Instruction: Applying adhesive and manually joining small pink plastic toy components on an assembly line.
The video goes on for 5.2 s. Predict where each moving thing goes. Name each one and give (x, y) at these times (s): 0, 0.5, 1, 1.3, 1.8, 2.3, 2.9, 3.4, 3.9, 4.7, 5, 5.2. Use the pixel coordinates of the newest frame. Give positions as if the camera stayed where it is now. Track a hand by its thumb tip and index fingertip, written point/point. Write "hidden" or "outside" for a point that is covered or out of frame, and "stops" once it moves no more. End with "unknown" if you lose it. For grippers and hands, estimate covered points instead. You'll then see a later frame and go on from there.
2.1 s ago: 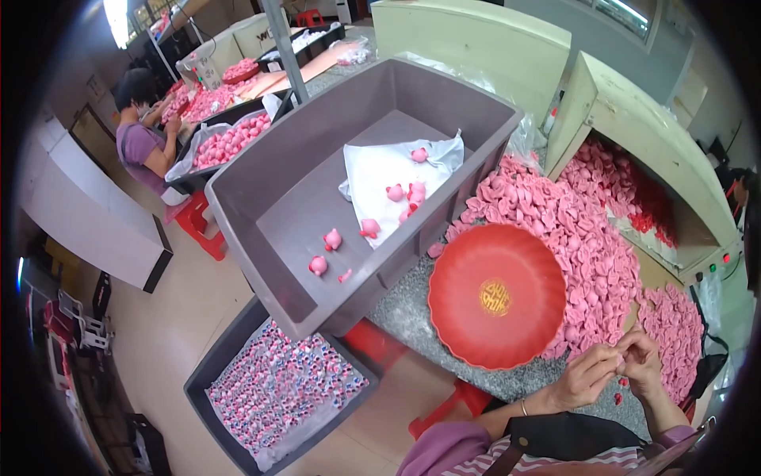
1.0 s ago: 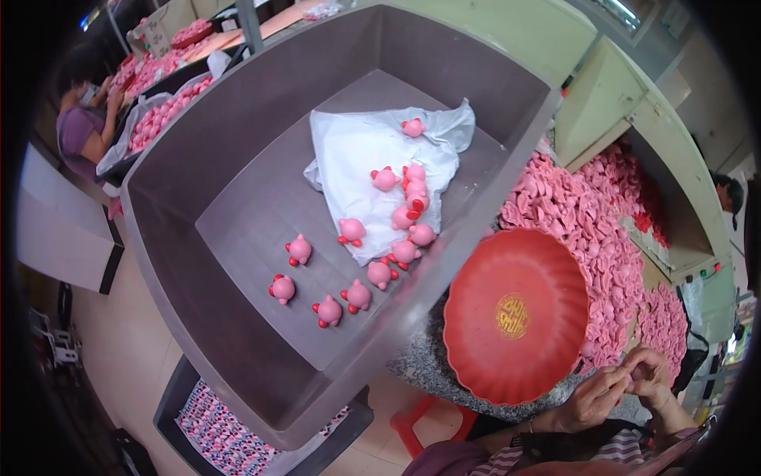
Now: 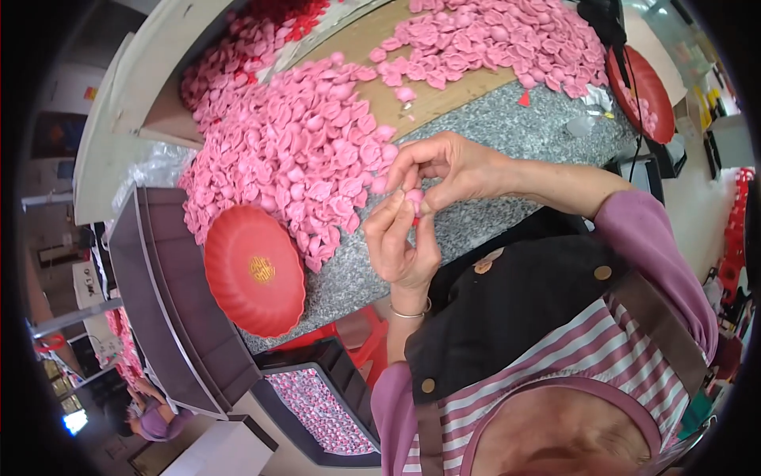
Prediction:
round pink toy figure with red feet: (414, 200) (445, 185) (420, 163) (448, 158) (462, 165) (463, 167) (462, 171) (410, 169) (406, 171) (393, 182) (390, 185) (378, 189)
left hand: (427, 206)/(411, 201) (464, 187)/(457, 176) (441, 170)/(414, 146) (465, 168)/(442, 144) (478, 167)/(471, 146) (475, 171)/(471, 150) (469, 174)/(467, 155) (429, 180)/(401, 156) (419, 179)/(389, 160) (410, 185)/(381, 177) (399, 186)/(381, 181) (374, 198)/(362, 193)
right hand: (426, 207)/(392, 190) (465, 186)/(440, 168) (475, 168)/(465, 142) (478, 162)/(474, 144) (490, 166)/(489, 152) (486, 172)/(476, 150) (482, 180)/(470, 156) (563, 171)/(581, 158) (576, 141)/(595, 110) (570, 133)/(570, 118) stops

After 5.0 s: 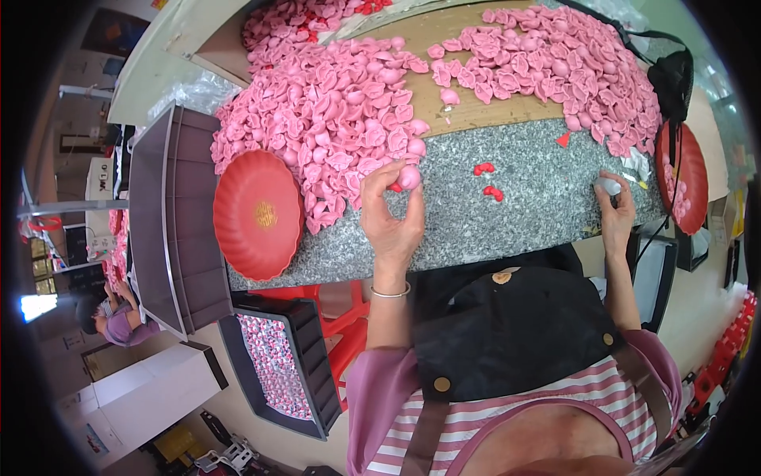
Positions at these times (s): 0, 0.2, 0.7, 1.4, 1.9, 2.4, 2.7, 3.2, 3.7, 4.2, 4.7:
round pink toy figure with red feet: (408, 178) (396, 178) (254, 228) stops
pink toy half shell: (403, 173) (403, 173) (403, 173) (396, 172) (436, 180) (455, 175) (461, 183) (474, 148) (482, 168) (501, 154) (498, 159)
red toy feet piece: (484, 169) (484, 169) (484, 169) (484, 169) hidden hidden hidden (496, 154) (492, 166) (511, 149) (507, 152)
left hand: (414, 183)/(397, 172) (388, 185)/(377, 177) (363, 194)/(357, 185) (404, 175)/(399, 158) (428, 186)/(424, 166) (448, 179)/(450, 161) (460, 182)/(460, 168) (468, 154)/(465, 136) (478, 178)/(474, 159) (497, 166)/(498, 147) (438, 148)/(442, 123)
right hand: (600, 188)/(605, 174) (601, 189)/(606, 177) (607, 176)/(611, 165) (547, 211)/(545, 195) (513, 166)/(502, 155) (516, 168)/(506, 160) (516, 170)/(503, 160) (495, 166)/(486, 138) (491, 176)/(481, 155) (504, 163)/(493, 139) (504, 161)/(497, 147)

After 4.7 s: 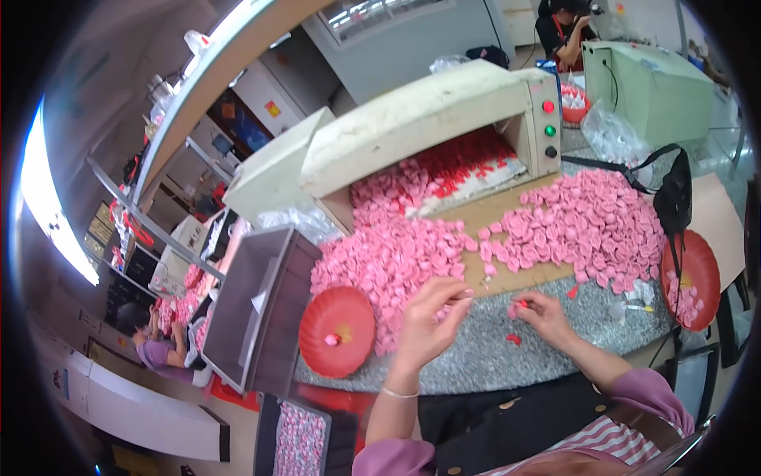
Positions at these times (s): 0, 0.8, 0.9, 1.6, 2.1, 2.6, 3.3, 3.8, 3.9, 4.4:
pink toy half shell: (515, 311) (538, 305) (519, 306) (528, 310) (534, 313) (534, 310) (549, 304) (533, 300) (528, 301) (496, 331)
red toy feet piece: (521, 305) (545, 305) (527, 304) hidden hidden hidden hidden (540, 296) (536, 297) (506, 327)
clear plastic bag of pink toys: hidden outside outside outside outside (143, 241) (262, 289) (263, 264) stops
left hand: (461, 300)/(463, 286) outside outside outside (258, 6)/(251, 7) (143, 233)/(139, 227) (234, 275)/(229, 273) (305, 348)/(297, 342) (394, 369)/(391, 359) (495, 343)/(493, 323)
right hand: (520, 312)/(516, 302) (531, 308)/(532, 299) (528, 310)/(529, 302) unknown

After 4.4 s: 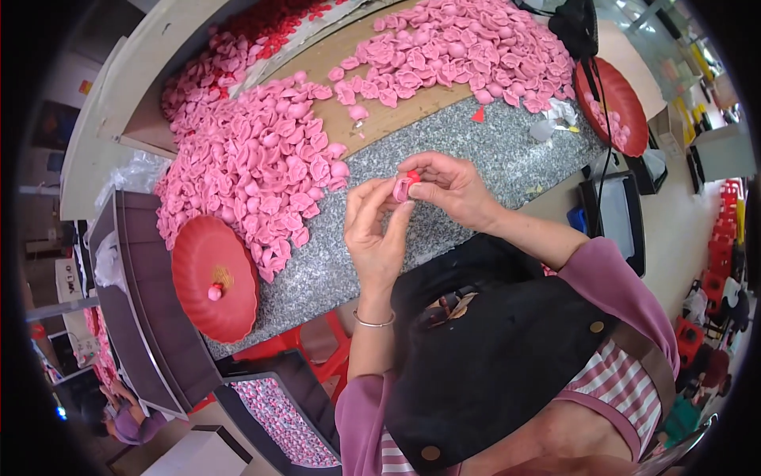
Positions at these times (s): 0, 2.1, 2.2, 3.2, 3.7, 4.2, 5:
pink toy half shell: (402, 189) (418, 186) (418, 185) (423, 186) (423, 189) stops
red toy feet piece: (413, 178) (407, 193) (407, 193) (413, 194) (414, 195) (416, 198) (419, 199)
small translucent glue bottle: (541, 131) (482, 174) (481, 175) (478, 173) (478, 174) (481, 174) (485, 174)
left hand: (407, 206)/(393, 180) (405, 195)/(407, 171) (405, 195)/(407, 171) (411, 195)/(412, 172) (412, 198)/(413, 175) stops
right hand: (413, 191)/(400, 168) (482, 190)/(483, 159) (481, 191)/(482, 160) (475, 190)/(475, 164) (473, 192)/(475, 164) (477, 188)/(479, 164) (479, 193)/(481, 166)

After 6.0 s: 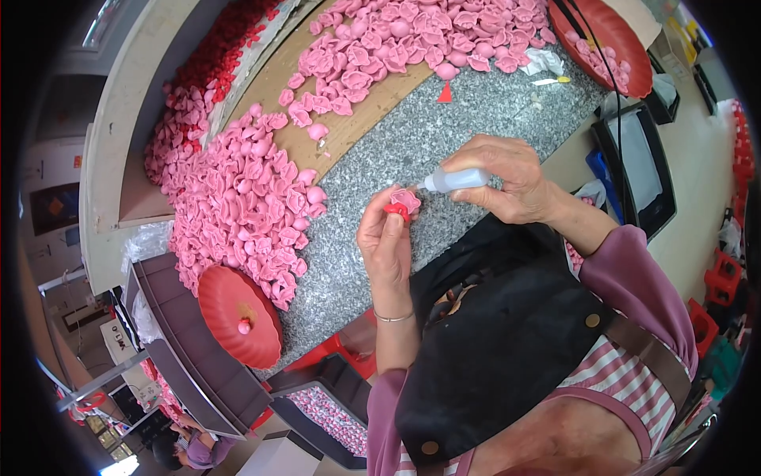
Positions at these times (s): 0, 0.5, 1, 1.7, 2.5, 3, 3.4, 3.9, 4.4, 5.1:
pink toy half shell: (405, 200) (404, 200) (399, 200) (388, 198) (391, 201) (393, 198) (396, 200) (391, 202) (405, 214) (407, 215)
small translucent glue bottle: (457, 180) (459, 181) (462, 183) (463, 189) (460, 191) (460, 196) (458, 198) (460, 192) (457, 170) (458, 170)

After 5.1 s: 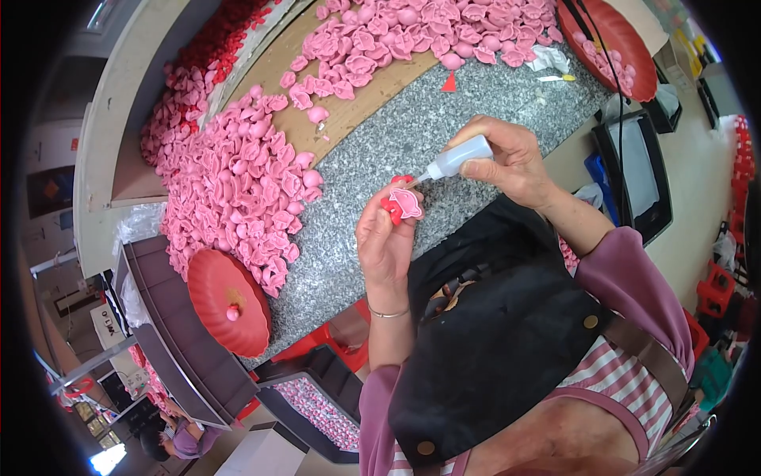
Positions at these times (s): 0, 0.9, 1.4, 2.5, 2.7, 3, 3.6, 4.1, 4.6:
pink toy half shell: (405, 202) (400, 204) (393, 201) (386, 191) stops
left hand: (380, 215)/(395, 180) (374, 214)/(389, 182) (370, 215)/(381, 181) (382, 214)/(370, 186) stops

